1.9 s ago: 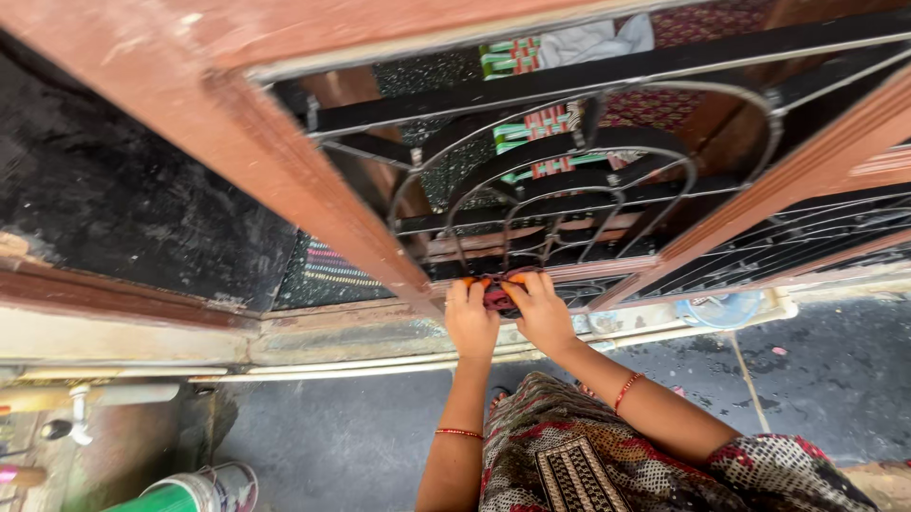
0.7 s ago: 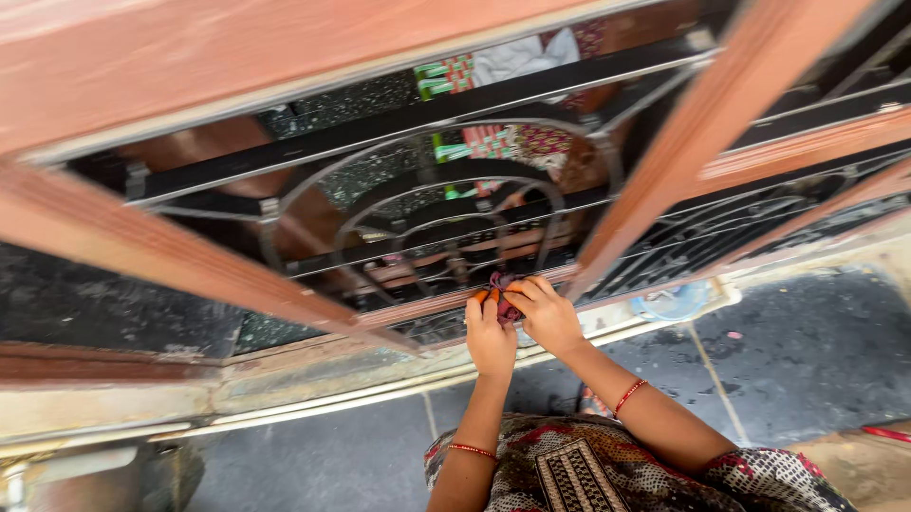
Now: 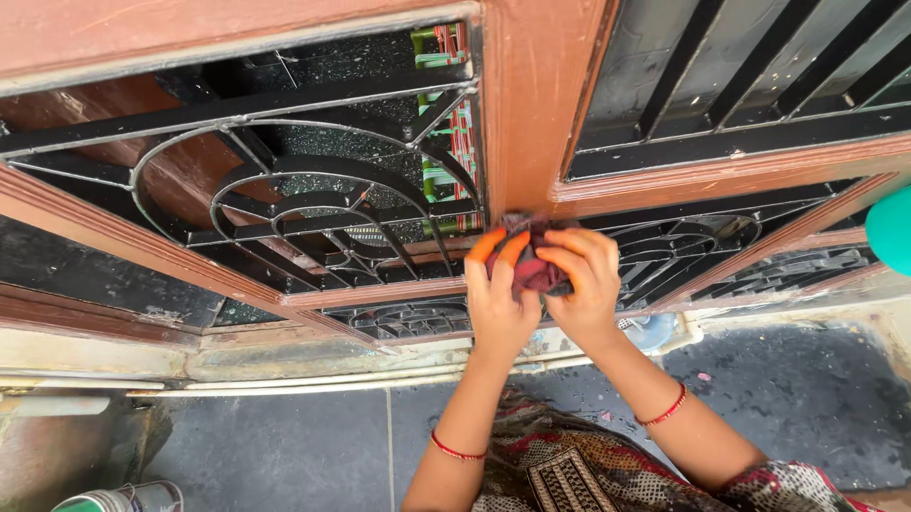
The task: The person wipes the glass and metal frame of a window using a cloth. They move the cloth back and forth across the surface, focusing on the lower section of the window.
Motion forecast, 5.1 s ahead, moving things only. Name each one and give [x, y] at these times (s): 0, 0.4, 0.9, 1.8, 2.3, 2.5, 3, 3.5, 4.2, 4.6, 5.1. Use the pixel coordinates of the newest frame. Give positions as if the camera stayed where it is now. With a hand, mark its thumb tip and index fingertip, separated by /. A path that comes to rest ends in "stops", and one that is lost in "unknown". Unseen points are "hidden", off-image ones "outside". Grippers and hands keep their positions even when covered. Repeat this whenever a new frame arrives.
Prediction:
maroon cleaning cloth: [530, 260] [516, 285] [525, 284] [736, 249] [817, 225] [769, 234] [644, 261] hidden hidden [631, 271] [628, 275]
left hand: [520, 284]/[518, 245] [509, 285]/[505, 277] [522, 295]/[516, 265] [723, 260]/[722, 213] [796, 248]/[802, 207] [751, 256]/[757, 215] [641, 292]/[626, 258] [634, 279]/[627, 256] [621, 276]/[604, 252] [629, 284]/[611, 249] [624, 288]/[615, 255]
right hand: [540, 274]/[543, 254] [529, 291]/[525, 275] [546, 296]/[538, 270] [743, 250]/[740, 220] [813, 236]/[822, 211] [771, 250]/[776, 227] [672, 285]/[651, 261] [647, 273]/[638, 240] [630, 276]/[619, 245] [665, 284]/[645, 249] [654, 280]/[630, 254]

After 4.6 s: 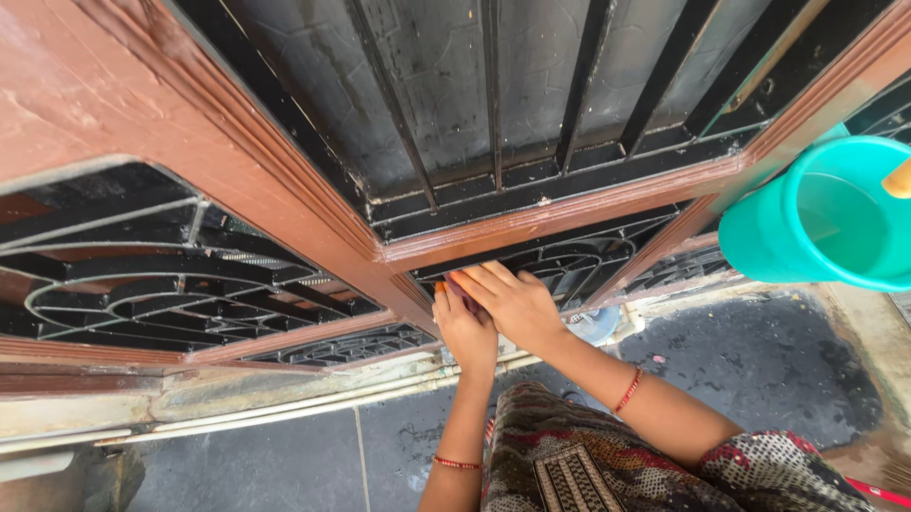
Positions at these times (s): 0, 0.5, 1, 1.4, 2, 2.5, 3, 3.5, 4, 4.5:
maroon cleaning cloth: [464, 293] [464, 296] [470, 237] [462, 179] [533, 156] [593, 137] [474, 163] [477, 161] [479, 240] [481, 214]
left hand: [477, 303]/[455, 273] [471, 308]/[456, 279] [466, 270]/[453, 221] [469, 240]/[441, 201] [647, 199]/[642, 142] [581, 218]/[574, 168] [478, 235]/[458, 188] [485, 241]/[462, 193] [453, 255]/[445, 218] [462, 232]/[455, 196]
right hand: [484, 303]/[459, 274] [483, 299]/[456, 279] [493, 262]/[472, 219] [472, 248]/[457, 197] [654, 196]/[670, 143] [588, 200]/[597, 157] [472, 227]/[465, 177] [481, 232]/[477, 186] [497, 255]/[497, 220] [486, 251]/[472, 213]

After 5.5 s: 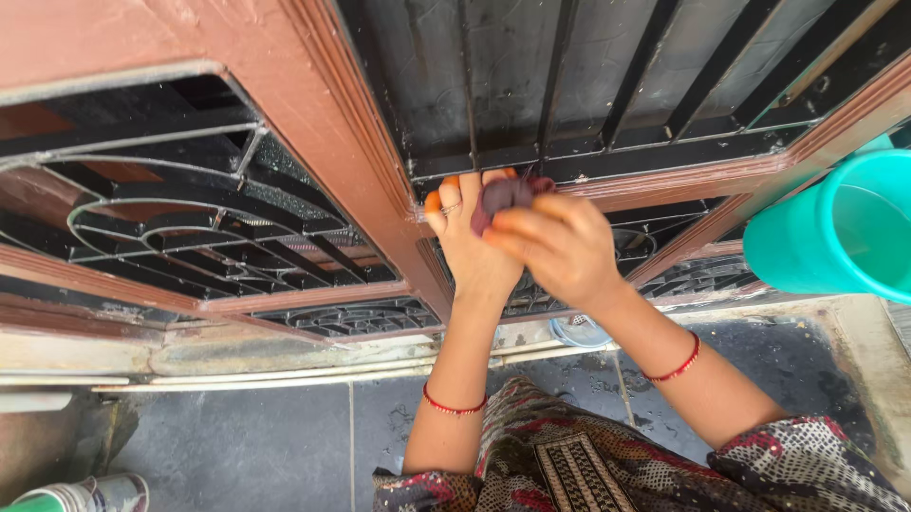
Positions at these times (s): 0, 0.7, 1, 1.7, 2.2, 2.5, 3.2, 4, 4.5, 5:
maroon cleaning cloth: [505, 199] [495, 187] [465, 193] [449, 205] [453, 199] [467, 215] [501, 246] [436, 259] [439, 255] [442, 251]
left hand: [529, 204]/[518, 187] [478, 213]/[479, 186] [452, 226]/[449, 196] [434, 221]/[436, 211] [443, 230]/[441, 217] [461, 248]/[451, 226] [513, 267]/[495, 242] [438, 269]/[418, 252] [461, 260]/[449, 223] [444, 258]/[439, 247]
right hand: [516, 244]/[502, 227] [497, 221]/[493, 202] [473, 230]/[468, 214] [456, 225]/[444, 198] [464, 230]/[458, 203] [480, 251]/[471, 232] [512, 266]/[510, 254] [451, 275]/[449, 260] [465, 256]/[458, 219] [435, 298]/[420, 284]

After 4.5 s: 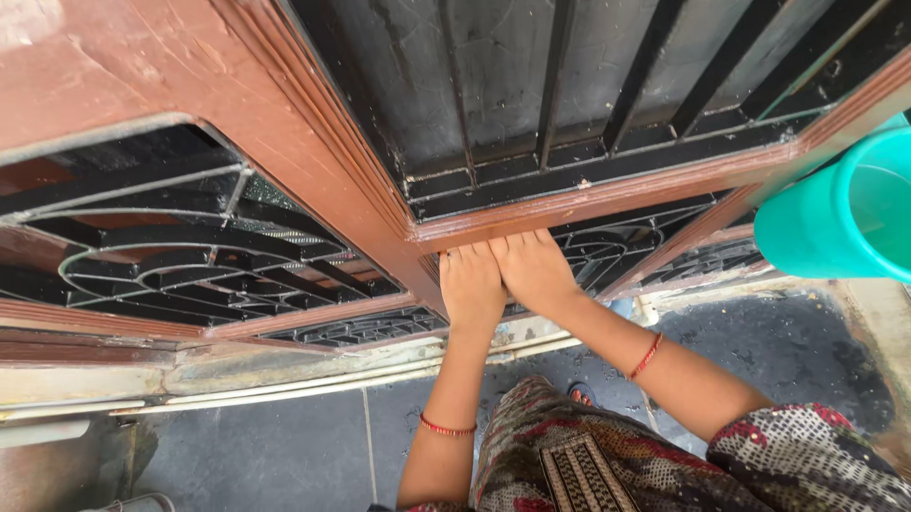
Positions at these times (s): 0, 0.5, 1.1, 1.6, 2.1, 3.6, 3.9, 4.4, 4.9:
maroon cleaning cloth: [473, 263] [476, 259] [514, 258] [519, 279] [525, 251] [487, 215] [489, 249] [680, 196] [631, 187]
left hand: [491, 265]/[476, 229] [477, 265]/[470, 254] [511, 253]/[498, 231] [518, 286]/[500, 270] [527, 234]/[509, 206] [478, 261]/[459, 220] [503, 244]/[470, 202] [695, 206]/[676, 141] [638, 229]/[628, 168]
right hand: [496, 261]/[487, 224] [474, 307]/[460, 294] [521, 265]/[507, 229] [510, 300]/[501, 268] [519, 242]/[509, 217] [472, 257]/[464, 237] [491, 247]/[480, 225] [670, 197]/[673, 169] [627, 214]/[627, 179]

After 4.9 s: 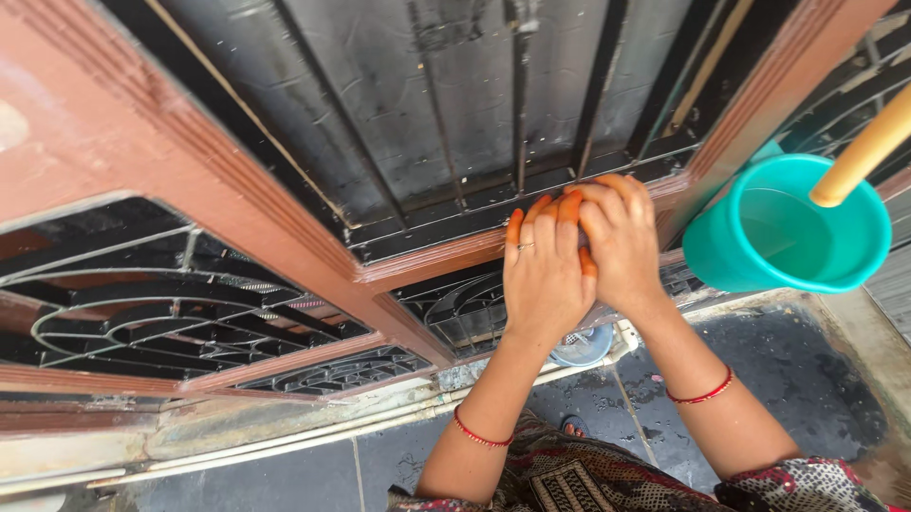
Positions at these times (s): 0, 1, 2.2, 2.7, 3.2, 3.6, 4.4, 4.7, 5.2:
maroon cleaning cloth: [576, 213] hidden hidden hidden hidden [419, 301] [417, 320] [401, 318] [402, 306]
left hand: [586, 251]/[571, 197] [478, 292]/[464, 253] [542, 264]/[522, 232] [568, 265]/[555, 229] [492, 283]/[482, 249] [418, 307]/[405, 268] [415, 341]/[404, 318] [396, 338]/[387, 320] [419, 329]/[394, 305]
right hand: [577, 238]/[572, 206] [473, 283]/[470, 260] [541, 262]/[535, 242] [565, 256]/[564, 229] [491, 275]/[492, 248] [424, 305]/[416, 281] [434, 335]/[414, 321] [421, 336]/[404, 322] [409, 316]/[400, 312]

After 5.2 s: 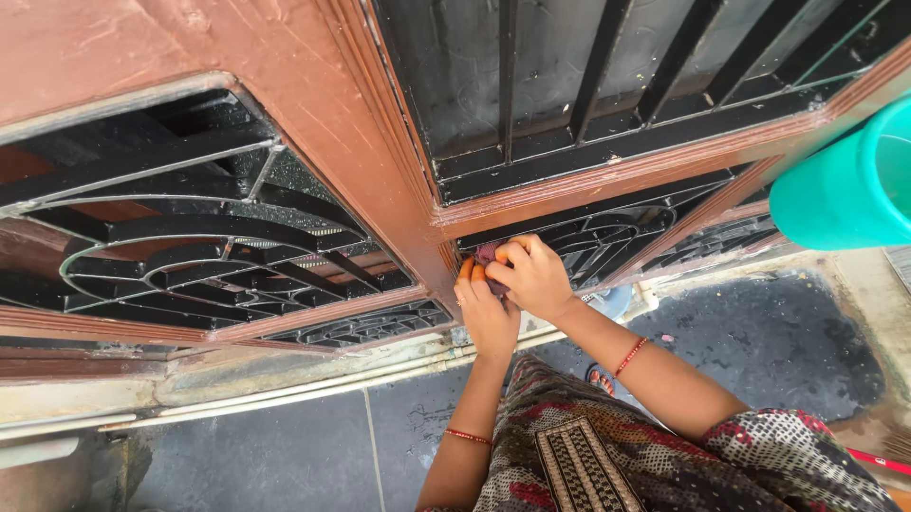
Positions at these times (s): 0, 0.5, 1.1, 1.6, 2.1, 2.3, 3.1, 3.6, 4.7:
maroon cleaning cloth: [491, 266] [504, 267] [525, 270] [565, 260] [567, 259] [572, 263] [611, 252] [600, 250] [597, 246]
left hand: [505, 291]/[483, 265] [499, 294]/[502, 266] [513, 294]/[510, 272] [571, 286]/[551, 243] [570, 284]/[546, 247] [576, 291]/[561, 252] [611, 266]/[590, 229] [601, 256]/[577, 222] [590, 248]/[579, 248]
right hand: [501, 277]/[494, 272] [523, 278]/[512, 272] [542, 281]/[533, 271] [569, 276]/[558, 248] [574, 276]/[560, 256] [589, 284]/[581, 267] [618, 255]/[618, 223] [609, 248]/[605, 228] [607, 248]/[602, 234]

